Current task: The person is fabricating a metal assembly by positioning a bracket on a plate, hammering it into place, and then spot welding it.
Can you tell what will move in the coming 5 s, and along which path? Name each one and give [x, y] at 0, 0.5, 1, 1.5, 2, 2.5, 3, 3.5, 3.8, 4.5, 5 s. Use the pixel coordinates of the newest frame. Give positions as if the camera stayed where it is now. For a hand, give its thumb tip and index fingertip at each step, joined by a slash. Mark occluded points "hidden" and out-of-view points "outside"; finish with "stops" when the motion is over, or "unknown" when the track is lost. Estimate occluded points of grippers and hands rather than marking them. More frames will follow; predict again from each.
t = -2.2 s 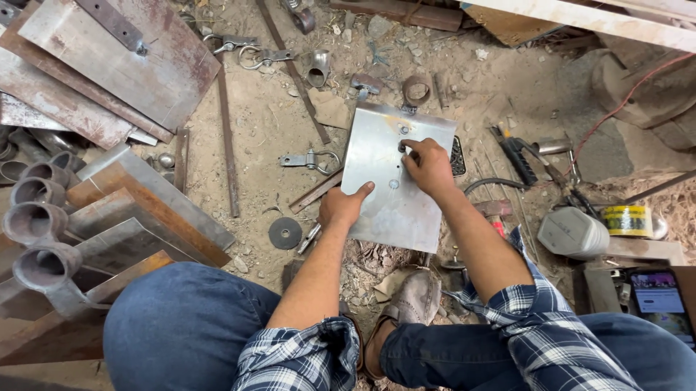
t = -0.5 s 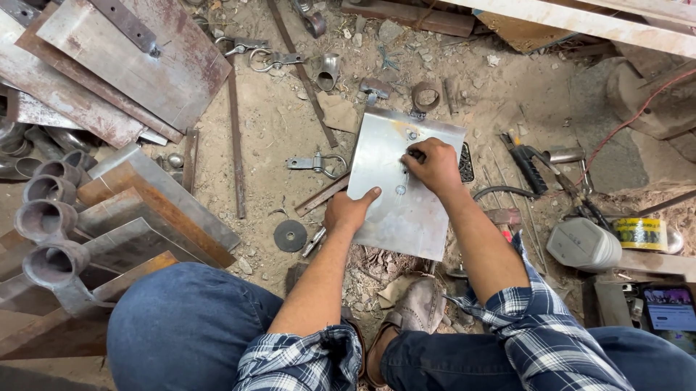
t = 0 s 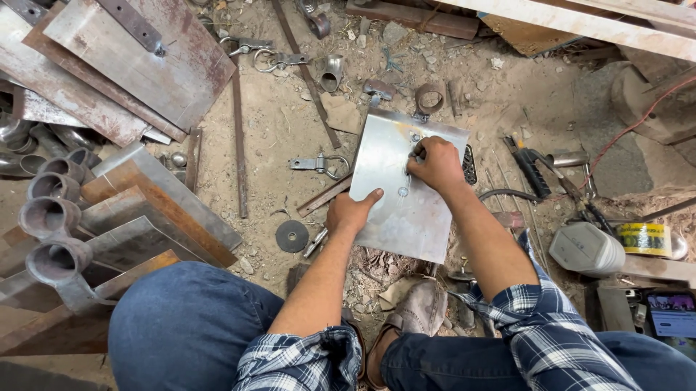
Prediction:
hammer with red and wooden handle: [511, 234] [511, 234] [511, 234] [511, 234] [511, 234] [511, 234] [511, 234] [511, 234] [511, 234] [528, 258] [546, 257]
left hand: [381, 196]/[367, 201] [380, 195]/[366, 200] [381, 194]/[367, 201] [380, 194]/[367, 202] [380, 195]/[367, 202] [379, 194]/[367, 202] [373, 184]/[360, 192] [371, 177]/[354, 189] [370, 177]/[349, 185] [375, 178]/[356, 184] [375, 182]/[360, 192]
right hand: [411, 160]/[419, 154] [426, 147]/[432, 142] [423, 159]/[415, 150] [423, 160]/[418, 152] [423, 160]/[419, 154] [423, 163]/[418, 155] [440, 177]/[442, 169] [508, 203]/[511, 202] [532, 217]/[532, 214] [494, 249]/[494, 249] [497, 239]/[505, 238]

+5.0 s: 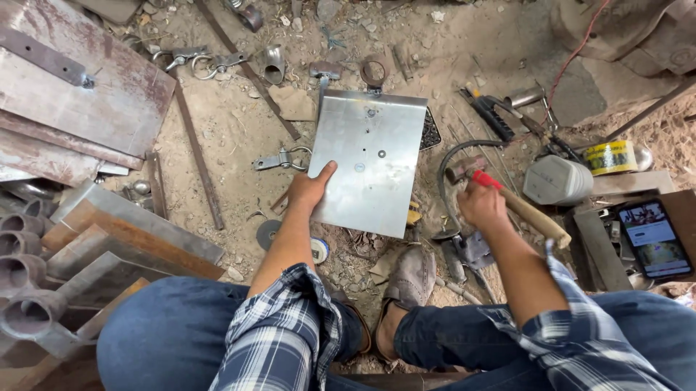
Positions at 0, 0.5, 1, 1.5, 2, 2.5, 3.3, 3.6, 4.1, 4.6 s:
hammer with red and wooden handle: [503, 195] [492, 199] [481, 201] stops
flat metal chisel: hidden [424, 125] [384, 134] [381, 129] [391, 133] [460, 162] hidden hidden hidden hidden
small dark washer: [382, 153] [382, 153] [382, 153] [382, 153] [382, 153] [382, 153] [381, 153] [368, 125] stops
right hand: [465, 192]/[472, 190] [435, 132]/[434, 126] [409, 149]/[389, 135] [409, 142]/[384, 127] [423, 145]/[398, 132] [463, 164]/[469, 160] [381, 158]/[386, 152] [369, 134]/[375, 126] [369, 134]/[368, 125] [488, 155]/[493, 145]

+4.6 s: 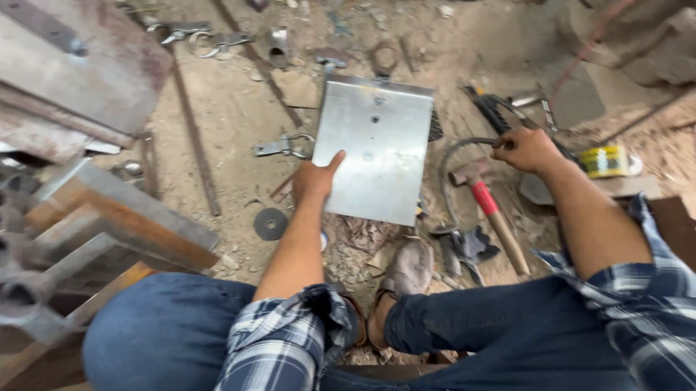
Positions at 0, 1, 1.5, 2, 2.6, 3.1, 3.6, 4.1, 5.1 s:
shiny steel plate with ring bracket: [373, 149] [363, 157] [363, 158] [372, 153] [372, 150] stops
black and yellow welding electrode holder: [492, 113] [481, 112] [505, 100] [551, 106] [398, 136] [392, 141] [392, 139] [387, 146] [388, 144]
left hand: [347, 158]/[327, 177] [335, 159]/[321, 174] [334, 162]/[318, 181] [342, 158]/[324, 174] [339, 159]/[326, 164] [338, 159]/[331, 170] [338, 158]/[330, 169] [335, 157]/[330, 171] [330, 157]/[324, 167]
right hand: [490, 154]/[494, 145] [490, 114]/[502, 109] [509, 98]/[515, 99] [549, 104]/[549, 95] [410, 165]/[425, 123] [401, 171]/[417, 129] [401, 172]/[417, 129] [395, 180]/[413, 128] [396, 178]/[418, 126]

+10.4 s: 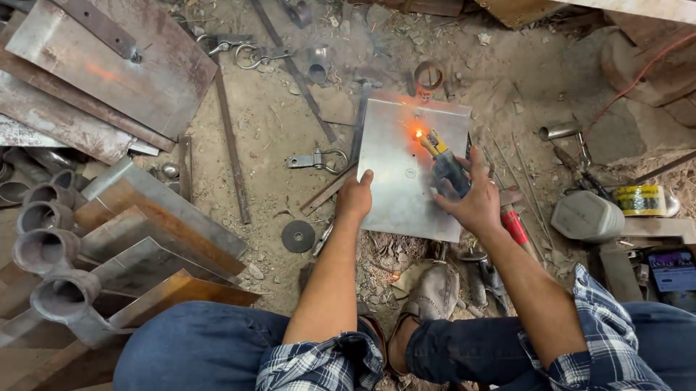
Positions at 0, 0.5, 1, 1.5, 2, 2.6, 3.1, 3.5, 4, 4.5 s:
black and yellow welding electrode holder: [445, 163] [445, 162] [448, 166] [473, 150] [523, 149] [450, 152] [448, 155] [449, 156] [454, 156] [447, 158]
right hand: [437, 198]/[477, 145] [437, 199]/[478, 144] [437, 201]/[478, 147] [454, 187]/[510, 138] [507, 184]/[557, 142] [450, 188]/[477, 126] [451, 192]/[480, 128] stops

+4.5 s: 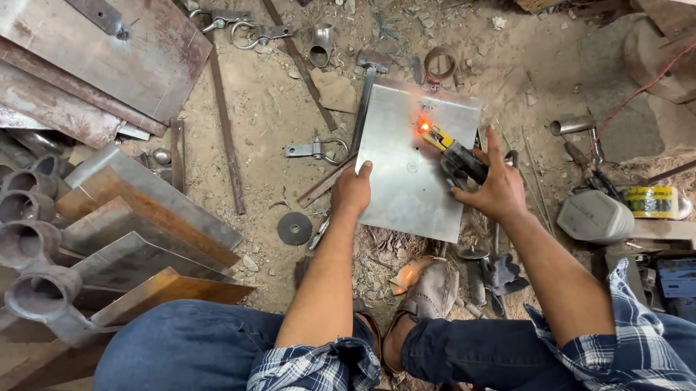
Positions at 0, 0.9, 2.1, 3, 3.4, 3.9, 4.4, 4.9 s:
shiny steel plate with ring bracket: [416, 160] [416, 159] [413, 162] [406, 157] [404, 155] [400, 154] [401, 159] [405, 158]
hammer with red and wooden handle: [531, 237] [531, 237] [531, 237] [565, 217] [455, 184] [425, 180] [508, 149] [494, 126]
black and yellow welding electrode holder: [458, 156] [455, 155] [539, 149] [512, 152] stops
left hand: [368, 163]/[355, 167] [366, 165]/[356, 169] [369, 165]/[360, 168] [362, 162]/[351, 167] [354, 171]/[350, 171] [356, 178]/[351, 178] [357, 181]/[347, 179] [361, 180]/[354, 183]
right hand: [456, 192]/[497, 125] [454, 192]/[495, 125] [528, 184]/[564, 141] [552, 207]/[566, 217] [464, 179]/[456, 201] [451, 163]/[444, 192] [509, 158]/[477, 162] [494, 138]/[478, 163]

